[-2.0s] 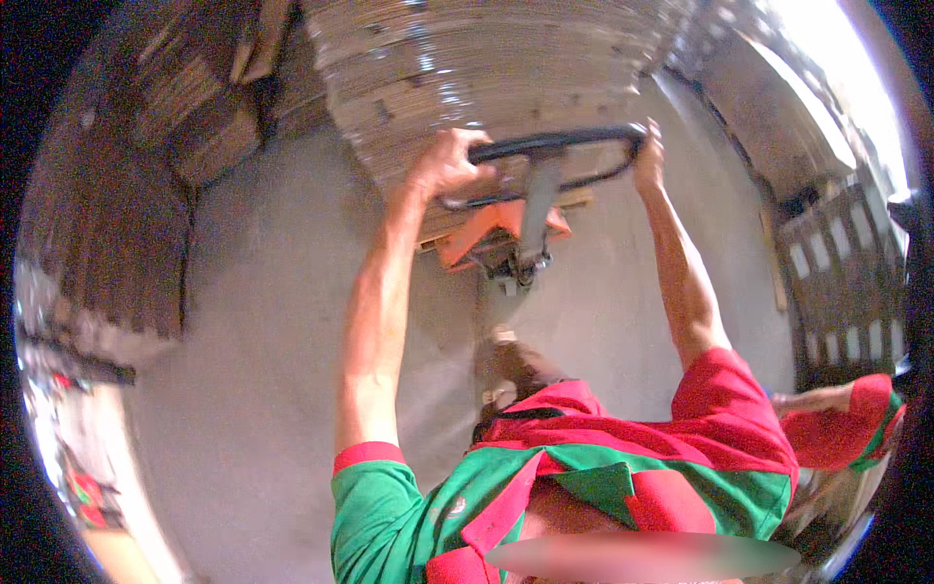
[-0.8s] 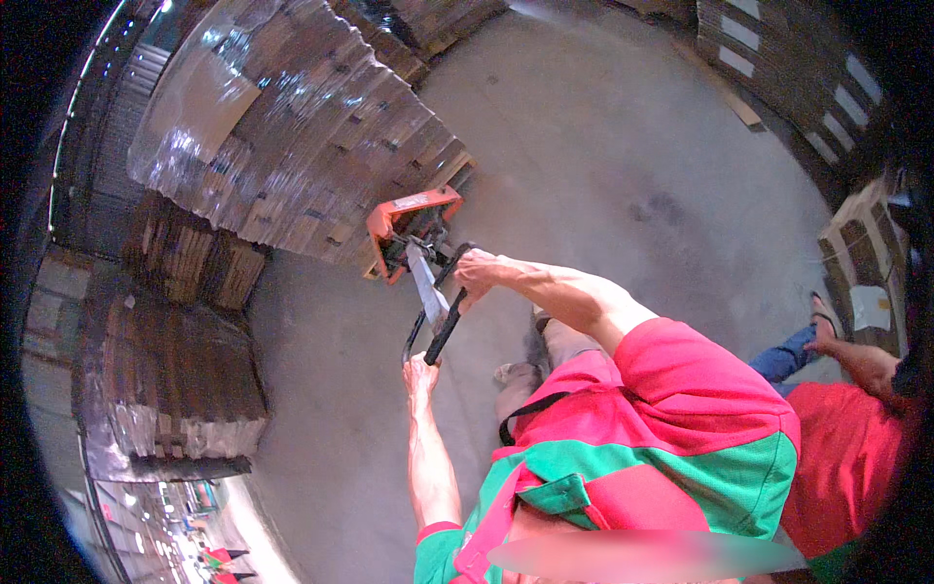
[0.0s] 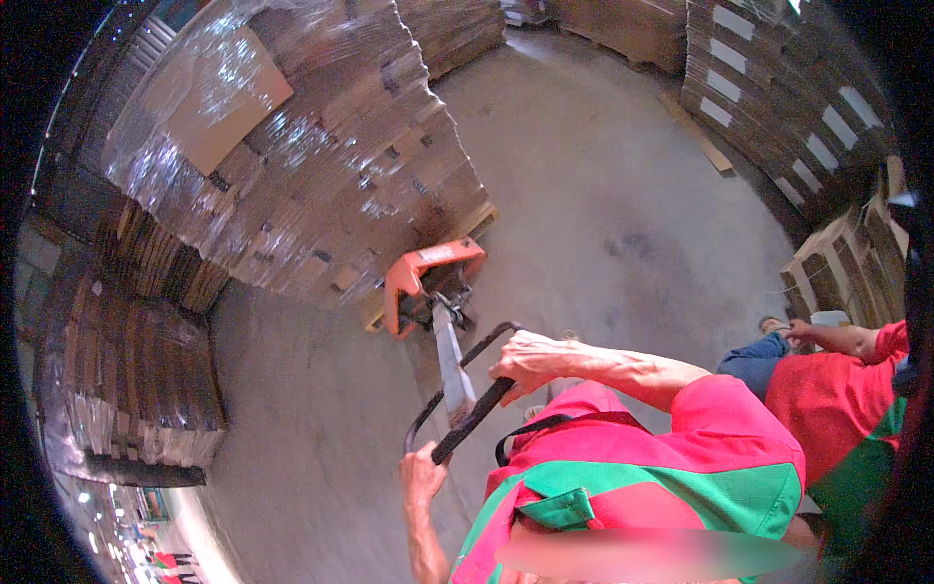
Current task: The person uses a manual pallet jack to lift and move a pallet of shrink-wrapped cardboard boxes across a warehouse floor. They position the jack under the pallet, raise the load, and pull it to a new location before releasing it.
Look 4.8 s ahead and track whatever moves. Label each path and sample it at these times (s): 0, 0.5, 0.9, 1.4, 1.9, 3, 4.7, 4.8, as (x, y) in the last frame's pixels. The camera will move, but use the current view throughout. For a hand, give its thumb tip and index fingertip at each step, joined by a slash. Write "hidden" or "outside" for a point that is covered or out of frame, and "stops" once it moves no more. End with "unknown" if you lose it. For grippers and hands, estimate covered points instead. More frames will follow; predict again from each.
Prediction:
orange manual pallet jack: (435, 289) (410, 249) (432, 199) (439, 189) (441, 174) (415, 193) (287, 251) (289, 251)
pallet of shrink-wrapped cardboard: (299, 153) (297, 115) (314, 96) (308, 94) (309, 91) (308, 110) (253, 163) (253, 162)
left hand: (450, 452)/(438, 454) (281, 324)/(271, 332) (270, 342)/(266, 342) (282, 333)/(278, 334) (289, 291)/(284, 297) (236, 299)/(231, 296) (267, 194)/(267, 189) (269, 191)/(269, 186)
right hand: (509, 406)/(515, 378) (334, 242)/(345, 217) (314, 202)/(326, 193) (308, 164)/(314, 162) (298, 163)/(306, 162) (277, 172)/(282, 173) (291, 185)/(301, 182) (291, 186)/(301, 183)

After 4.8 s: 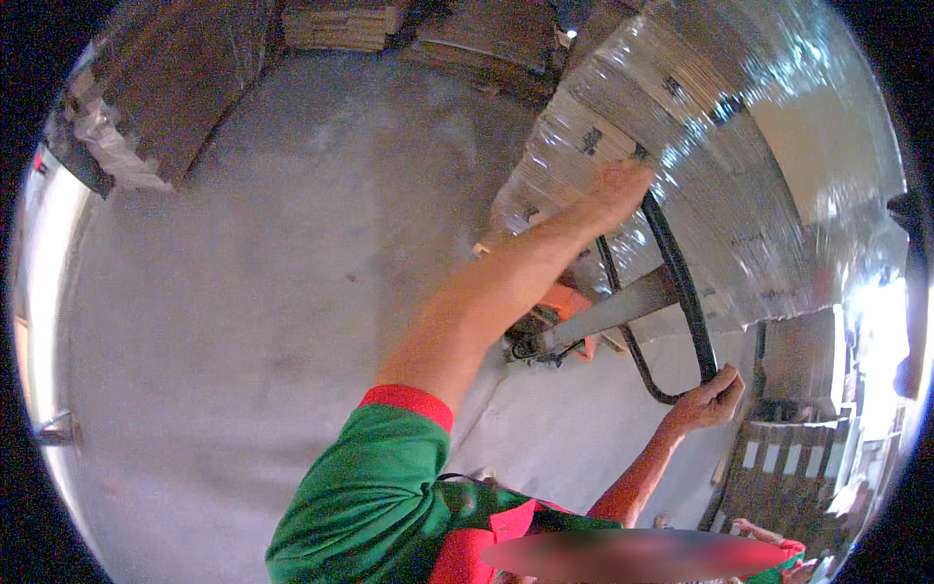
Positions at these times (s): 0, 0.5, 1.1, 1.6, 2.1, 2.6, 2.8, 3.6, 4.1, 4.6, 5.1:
orange manual pallet jack: (566, 317) (573, 306) (573, 315) (597, 336) (638, 423) (615, 512) (623, 509) (667, 526) (546, 499) (521, 478) (502, 483)
pallet of shrink-wrapped cardboard: (708, 168) (695, 136) (698, 132) (716, 198) (726, 348) (689, 479) (695, 474) (741, 470) (691, 412) (672, 368) (683, 365)
left hand: (634, 190)/(640, 184) (656, 194)/(652, 194) (653, 217)/(655, 216) (624, 270)/(619, 256) (577, 436)/(577, 414) (547, 546)/(549, 538) (555, 553)/(558, 546) (636, 547)/(651, 545) (637, 508)/(646, 503) (648, 482)/(656, 479) (649, 470)/(653, 464)
right hand: (735, 368)/(730, 367) (715, 350)/(711, 357) (741, 373)/(731, 368) (752, 349)/(736, 343) (691, 439)/(685, 433) (609, 550)/(617, 535) (613, 549)/(621, 533) (716, 506)/(722, 493) (731, 495)/(732, 482) (725, 518)/(724, 506) (715, 522)/(717, 511)

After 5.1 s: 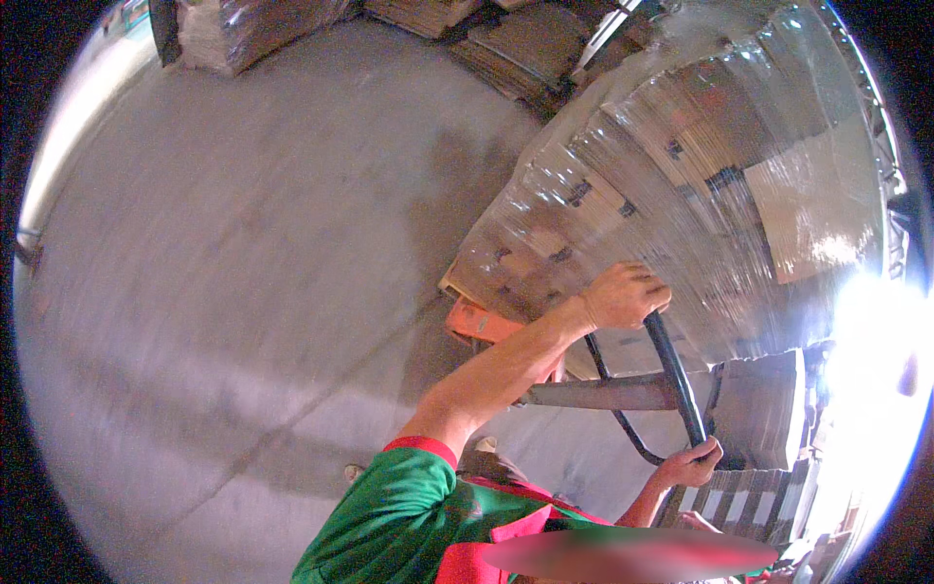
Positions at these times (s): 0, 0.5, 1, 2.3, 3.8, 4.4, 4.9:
orange manual pallet jack: (493, 333) (536, 388) (580, 437) (582, 449) (451, 336) (449, 269) (493, 283)
pallet of shrink-wrapped cardboard: (679, 204) (701, 231) (708, 326) (680, 348) (580, 156) (583, 131) (574, 166)
left hand: (655, 311)/(659, 301) (644, 348)/(656, 335) (630, 359)/(624, 354) (624, 405)/(636, 402) (506, 317)/(518, 309) (490, 231)/(493, 225) (507, 216)/(515, 210)
right hand: (715, 440)/(712, 438) (716, 438)/(711, 435) (707, 420)/(704, 419) (723, 388)/(712, 381) (529, 480)/(527, 505) (441, 355)/(448, 385) (435, 309)/(451, 330)

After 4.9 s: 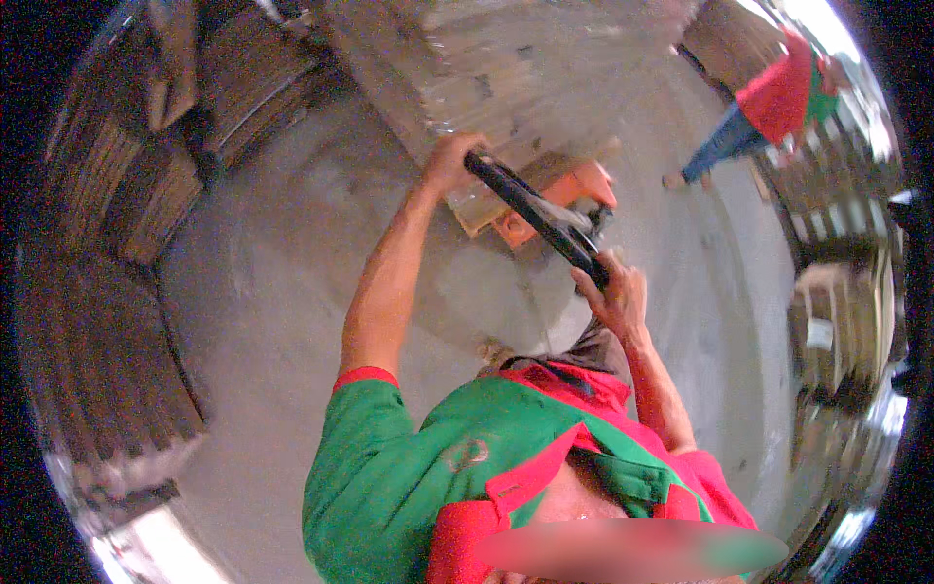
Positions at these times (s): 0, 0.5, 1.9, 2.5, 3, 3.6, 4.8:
orange manual pallet jack: (562, 207) (603, 184) (634, 180) (729, 226) (682, 250) (664, 239) (641, 264)
pallet of shrink-wrapped cardboard: (504, 80) (489, 79) (559, 32) (612, 120) stops
left hand: (487, 159)/(485, 148) (471, 168)/(468, 154) (626, 128)/(628, 113) (677, 286)/(678, 279) (669, 368)/(665, 363) (682, 364)/(679, 363) (690, 346)/(687, 345)
right hand: (576, 272)/(594, 265) (560, 291)/(575, 280) (762, 182)/(751, 178) (770, 248)/(761, 247) (723, 331)/(723, 327) (736, 336)/(733, 327) (726, 310)/(723, 301)

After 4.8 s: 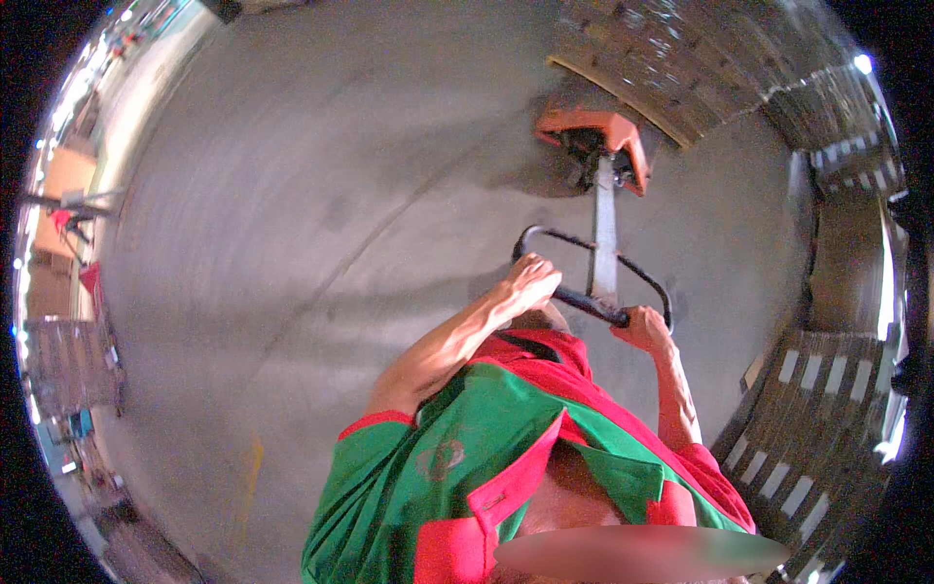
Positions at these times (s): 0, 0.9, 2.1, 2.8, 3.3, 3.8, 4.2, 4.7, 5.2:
orange manual pallet jack: (595, 149) (585, 273) (495, 397) (487, 446) (455, 466) (422, 494) (410, 521) (413, 553) (422, 578)
left hand: (548, 293)/(548, 287) (521, 283)/(525, 256) (405, 457)/(396, 448) (403, 477)/(395, 467) (373, 478)/(366, 468) (321, 487)/(312, 477) (277, 522)/(266, 520) (282, 581)/(275, 583) outside
right hand: (618, 329)/(625, 323) (565, 336)/(569, 336) (515, 429)/(519, 434) (491, 461)/(494, 466) (439, 466)/(441, 470) (402, 480)/(404, 482) (388, 500)/(388, 501) (397, 530)/(395, 531) (406, 561)/(405, 560)

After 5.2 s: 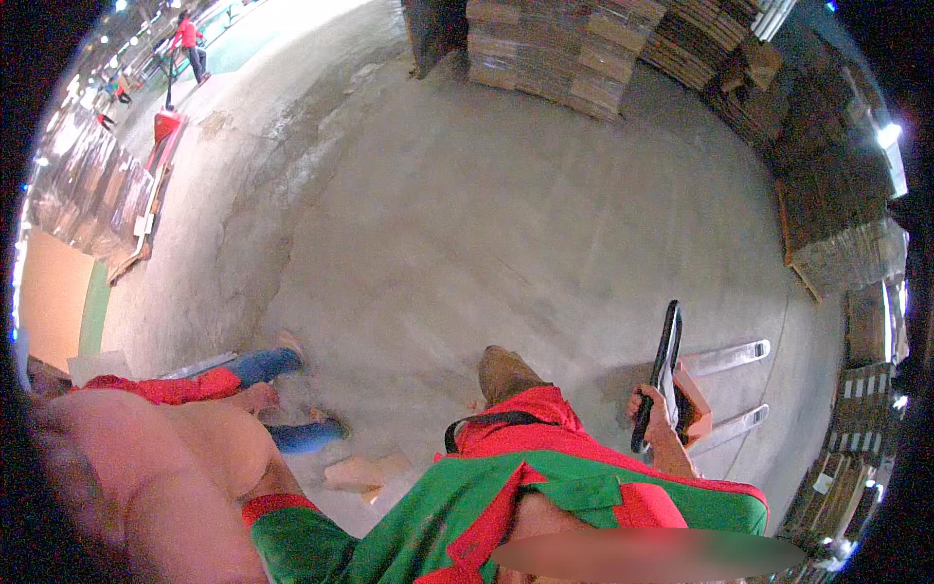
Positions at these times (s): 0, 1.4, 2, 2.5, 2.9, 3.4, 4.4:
orange manual pallet jack: (689, 401) (619, 503) (440, 502) (248, 509) (186, 488) (142, 466) (109, 430)
left hand: (241, 543)/(186, 513) (147, 467)/(134, 459) (316, 539)/(318, 541) (211, 507)/(213, 505) (178, 492)/(180, 489) (187, 529)/(190, 534) (142, 486)/(146, 489)
right hand: (643, 384)/(637, 391) (558, 482)/(556, 490) (419, 504)/(422, 514) (253, 516)/(258, 523) (192, 495)/(196, 501) (151, 478)/(153, 483) (113, 437)/(113, 440)

